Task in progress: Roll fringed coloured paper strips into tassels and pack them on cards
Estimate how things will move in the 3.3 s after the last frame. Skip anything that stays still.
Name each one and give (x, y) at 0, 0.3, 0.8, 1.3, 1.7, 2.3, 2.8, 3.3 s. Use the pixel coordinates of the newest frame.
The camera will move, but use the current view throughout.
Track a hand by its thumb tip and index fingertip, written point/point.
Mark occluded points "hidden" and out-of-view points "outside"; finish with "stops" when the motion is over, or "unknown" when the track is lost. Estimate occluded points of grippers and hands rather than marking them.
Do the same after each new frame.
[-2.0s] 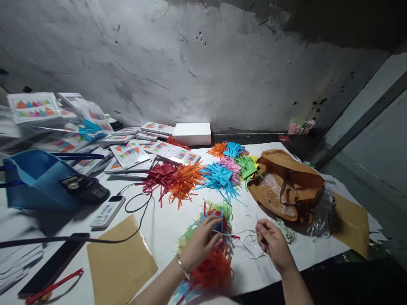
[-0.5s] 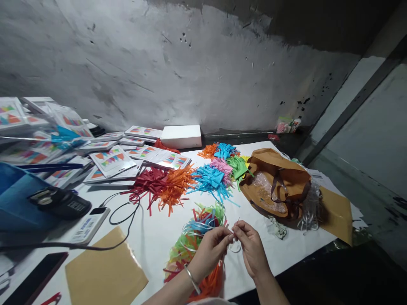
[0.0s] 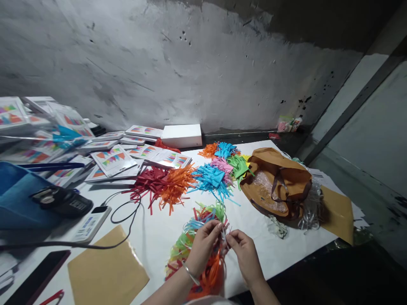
multicoloured paper tassel bunch on white string: (198, 250) (199, 249) (199, 247) (201, 249) (200, 249) (204, 250) (201, 248) (219, 247)
left hand: (224, 224)/(224, 230) (219, 230)/(219, 229) (220, 238)/(221, 248) (209, 247)/(201, 256) (210, 249)/(203, 257) (197, 231)/(201, 226) (210, 253)/(215, 236) (206, 253)/(204, 228)
right hand: (228, 234)/(226, 241) (232, 232)/(231, 237) (215, 247)/(214, 238) (240, 225)/(237, 231) (230, 241)/(225, 231) (262, 226)/(261, 221) (230, 238)/(225, 232) (260, 234)/(265, 226)

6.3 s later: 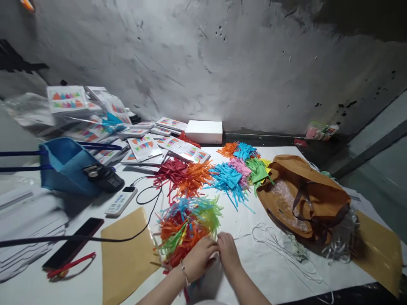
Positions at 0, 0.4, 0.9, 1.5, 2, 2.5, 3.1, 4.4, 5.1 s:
multicoloured paper tassel bunch on white string: (187, 230) (179, 236) (182, 236) (195, 236) (202, 274) (203, 259) (214, 263) (207, 265) (212, 261)
left hand: (210, 257)/(219, 251) (208, 262)/(209, 260) (191, 223)/(195, 229) (203, 260)/(208, 272) (209, 254)/(216, 253) (201, 249)/(206, 233) (218, 261)/(229, 242) (220, 265)/(224, 226) (221, 291)/(221, 230)
right hand: (216, 246)/(216, 242) (226, 255)/(227, 261) (243, 294)/(239, 280) (219, 252)/(214, 259) (243, 250)/(235, 256) (250, 253)/(240, 259) (236, 281)/(224, 293) (221, 261)/(219, 249) (219, 260)/(215, 266)

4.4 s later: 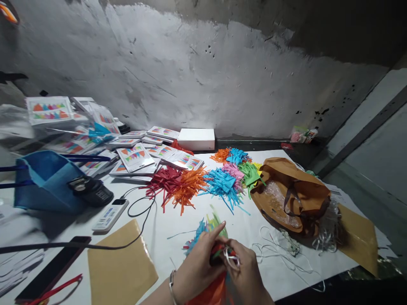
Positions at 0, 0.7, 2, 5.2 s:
multicoloured paper tassel bunch on white string: (210, 263) (215, 259) (188, 233) (198, 258)
left hand: (221, 263)/(224, 225) (225, 284)/(221, 228) (194, 237)/(196, 230) unknown
right hand: (223, 257)/(220, 247) (221, 257)/(217, 264) (247, 239)/(244, 236) (219, 250)/(218, 263)

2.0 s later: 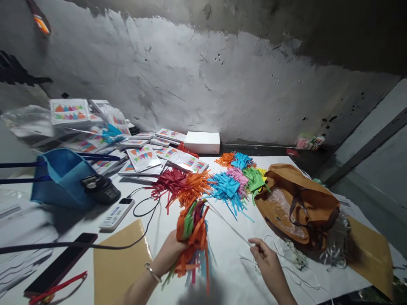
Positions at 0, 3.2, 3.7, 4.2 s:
multicoloured paper tassel bunch on white string: (192, 237) (202, 264) (197, 271) (213, 262)
right hand: (252, 247)/(248, 243) (224, 257)/(222, 270) (213, 272)/(213, 278) (219, 261)/(213, 252)

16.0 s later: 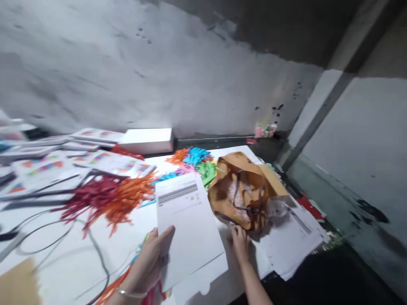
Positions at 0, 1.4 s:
flat white printed card package: (188, 233) (140, 245)
left hand: (178, 229)/(177, 220) (119, 303)/(136, 289)

